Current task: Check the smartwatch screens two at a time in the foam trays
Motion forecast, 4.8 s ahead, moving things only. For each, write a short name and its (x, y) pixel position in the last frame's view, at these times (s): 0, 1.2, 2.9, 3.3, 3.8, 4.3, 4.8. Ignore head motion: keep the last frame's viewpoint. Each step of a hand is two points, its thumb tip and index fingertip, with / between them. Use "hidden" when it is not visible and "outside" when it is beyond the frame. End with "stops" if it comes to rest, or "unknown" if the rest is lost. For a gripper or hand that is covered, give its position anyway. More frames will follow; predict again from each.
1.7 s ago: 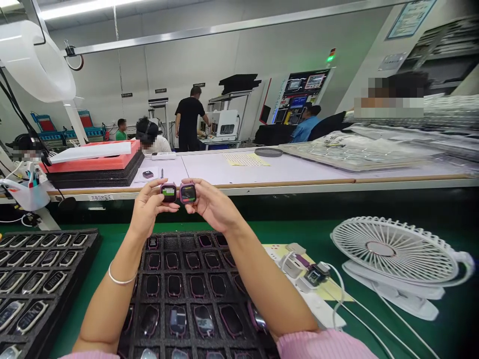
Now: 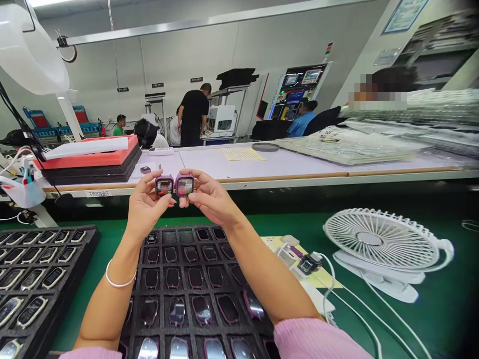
purple smartwatch: (164, 185) (172, 202) (167, 197) (170, 203) (173, 231) stops
purple smartwatch: (185, 184) (189, 201) hidden (187, 201) (186, 223) (188, 232) (188, 232)
purple smartwatch: (202, 234) (202, 234) (202, 234) (202, 234) (202, 234) (202, 234) (204, 224)
left hand: (176, 194)/(162, 172) (173, 206)/(169, 192) (157, 203)/(160, 193) (175, 214)/(168, 198) (174, 242)/(175, 230) (192, 233)/(191, 229) (212, 231)/(203, 227)
right hand: (186, 196)/(180, 173) (186, 207)/(183, 194) unknown

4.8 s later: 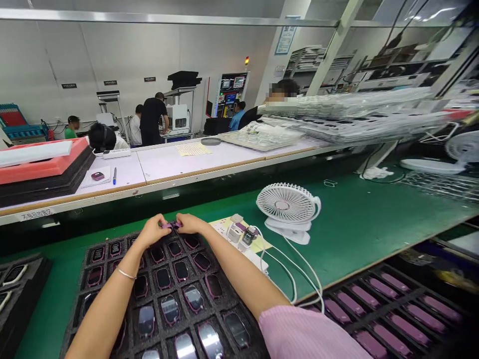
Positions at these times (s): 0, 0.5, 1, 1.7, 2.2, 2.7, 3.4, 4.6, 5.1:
purple smartwatch: (164, 224) (106, 206) (107, 213) (110, 213) (109, 213) (108, 213) (109, 213) (107, 212) (116, 207)
purple smartwatch: (176, 225) (134, 204) (130, 209) (132, 209) (136, 207) (134, 208) (134, 210) (132, 211) (138, 205)
left hand: (174, 229)/(165, 226) (122, 201)/(116, 197) (121, 213)/(115, 202) (125, 215)/(118, 202) (125, 215)/(119, 203) (124, 216)/(118, 204) (127, 216)/(119, 204) (126, 216)/(118, 204) (119, 200)/(123, 199)
right hand: (176, 228)/(176, 223) (134, 202)/(129, 200) (134, 213)/(127, 202) (138, 209)/(127, 202) (143, 207)/(129, 200) (142, 208)/(128, 201) (141, 209)/(127, 203) (141, 212)/(126, 205) (140, 201)/(135, 197)

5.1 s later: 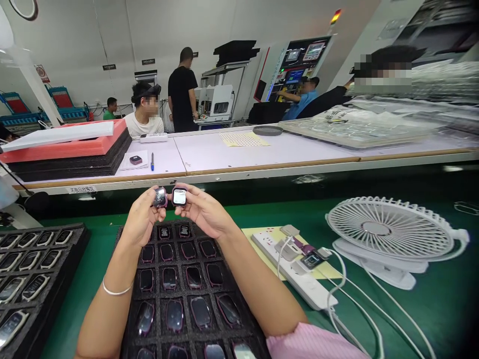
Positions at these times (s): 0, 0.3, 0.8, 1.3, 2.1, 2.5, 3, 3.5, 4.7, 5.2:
purple smartwatch: (159, 196) (161, 196) (165, 199) (166, 200) (168, 199) (168, 201) (168, 202) (166, 200) hidden hidden
purple smartwatch: (180, 196) (182, 197) (184, 198) (184, 198) (186, 198) (186, 200) (187, 199) (185, 199) hidden (273, 271)
left hand: (161, 188)/(161, 186) (159, 190)/(159, 180) (164, 200)/(163, 190) (167, 204)/(166, 190) (172, 207)/(167, 190) (165, 200)/(166, 192) (167, 203)/(167, 193) (169, 203)/(167, 192) unknown
right hand: (182, 193)/(175, 186) (185, 193)/(178, 186) (184, 204)/(179, 188) (184, 203)/(180, 189) (184, 211)/(180, 188) (184, 197)/(180, 190) (181, 204)/(180, 191) (183, 203)/(180, 191) unknown

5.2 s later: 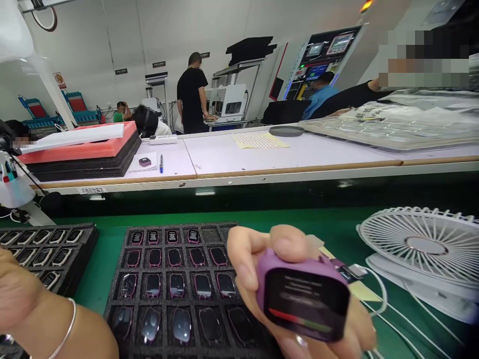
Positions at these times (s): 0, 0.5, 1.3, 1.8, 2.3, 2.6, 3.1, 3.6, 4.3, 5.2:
purple smartwatch: hidden hidden (170, 197) (174, 199) (175, 200) (176, 200) (176, 201) (182, 204) (181, 204) (150, 132)
purple smartwatch: (303, 297) (213, 227) (195, 197) (197, 198) (195, 199) (196, 199) (197, 200) (200, 201) (200, 201) (178, 125)
right hand: (351, 349)/(244, 253) (231, 246)/(206, 202) (196, 205)/(191, 185) (197, 207)/(192, 186) (197, 212)/(190, 187) (197, 211)/(189, 187) (195, 210)/(189, 185) (197, 204)/(192, 184) (197, 206)/(191, 184) (180, 134)/(173, 107)

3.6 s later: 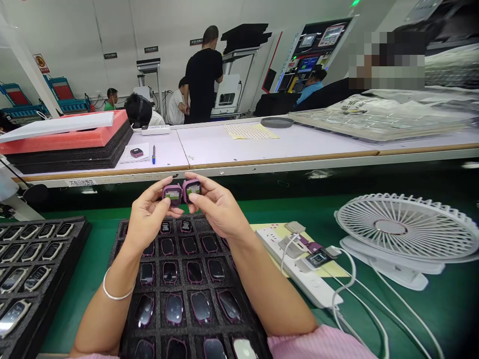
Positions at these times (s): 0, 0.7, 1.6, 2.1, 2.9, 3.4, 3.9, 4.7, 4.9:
purple smartwatch: (173, 194) (172, 194) (138, 117) (134, 99) (152, 199) (156, 199) stops
purple smartwatch: (192, 190) (192, 191) (167, 110) (172, 87) (174, 197) stops
left hand: (172, 198)/(172, 178) (169, 204)/(172, 178) (152, 133)/(135, 90) (156, 116)/(131, 66) (162, 202)/(154, 182) (157, 204)/(155, 183) (155, 207)/(155, 185) (153, 203)/(157, 186) (153, 204)/(157, 186)
right hand: (188, 194)/(183, 175) (188, 196)/(182, 174) (169, 120)/(162, 90) (173, 110)/(165, 66) (173, 203)/(168, 183) (173, 201)/(169, 186) (175, 208)/(169, 187) (172, 203)/(170, 189) (172, 205)/(170, 189)

